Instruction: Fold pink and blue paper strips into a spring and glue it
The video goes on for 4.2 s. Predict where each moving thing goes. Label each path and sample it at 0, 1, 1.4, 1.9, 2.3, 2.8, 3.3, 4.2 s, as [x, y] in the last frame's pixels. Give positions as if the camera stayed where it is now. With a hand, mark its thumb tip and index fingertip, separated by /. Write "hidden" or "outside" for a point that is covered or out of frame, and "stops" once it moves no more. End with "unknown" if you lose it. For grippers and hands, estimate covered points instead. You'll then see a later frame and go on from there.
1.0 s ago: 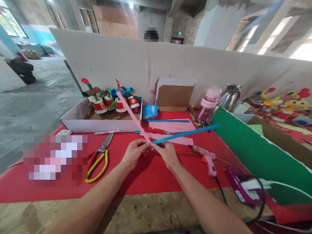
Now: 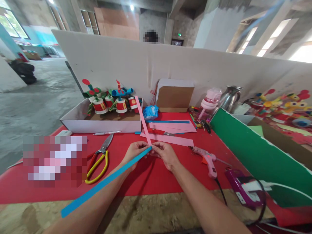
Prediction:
joined pink and blue paper strips: [150, 147] [153, 144] [152, 145] [156, 143] [161, 139] [152, 144] [151, 147] [146, 142]
left hand: [153, 146]/[151, 148] [154, 146]/[151, 148] [153, 146]/[150, 148] [149, 140]/[146, 142] [140, 134]/[137, 135] [153, 144]/[150, 147] [153, 146]/[149, 149] [148, 143]/[144, 146]
right hand: [151, 146]/[152, 146] [152, 144]/[152, 146] [152, 145]/[153, 147] [155, 142]/[157, 144] [159, 139]/[161, 141] [152, 145]/[154, 146] [151, 146]/[152, 147] [165, 135]/[164, 139]

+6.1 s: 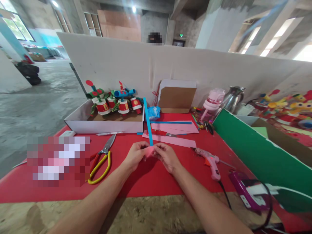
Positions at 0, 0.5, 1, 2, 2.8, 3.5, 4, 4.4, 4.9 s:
joined pink and blue paper strips: [152, 146] [154, 145] [154, 145] [155, 145] [154, 145] [147, 144] [145, 142] [152, 145] [151, 146]
left hand: [154, 148]/[151, 151] [157, 148]/[154, 150] [155, 145]/[152, 149] [155, 145]/[154, 148] [156, 146]/[154, 149] [149, 144]/[145, 147] [148, 142]/[144, 146] [156, 147]/[152, 151] [153, 146]/[149, 150]
right hand: [153, 147]/[153, 148] [155, 144]/[155, 146] [155, 144]/[154, 146] [154, 145]/[156, 145] [154, 145]/[154, 146] [182, 129]/[177, 132] [205, 128]/[189, 127] [153, 145]/[154, 147] [167, 136]/[167, 142]

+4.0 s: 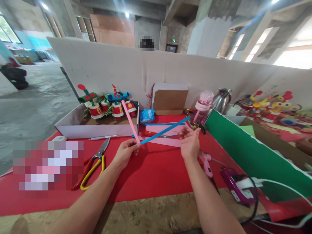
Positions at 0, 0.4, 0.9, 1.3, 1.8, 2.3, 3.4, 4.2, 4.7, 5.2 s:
joined pink and blue paper strips: [139, 144] [147, 147] [145, 147] [141, 145] [141, 142] [144, 146] [140, 142] [147, 148] stops
left hand: [143, 144]/[138, 148] [150, 148]/[147, 152] [148, 147]/[143, 151] [144, 146]/[140, 149] [144, 143]/[140, 147] [147, 147]/[142, 151] [142, 143]/[139, 146] [150, 149]/[146, 153] [150, 151]/[148, 151] [148, 150]/[147, 150]
right hand: [196, 127]/[181, 128] [147, 146]/[149, 149] [160, 137]/[161, 143] [178, 129]/[177, 136] [176, 132]/[168, 134] [161, 136]/[161, 141] [181, 129]/[178, 133] [148, 148]/[149, 149] stops

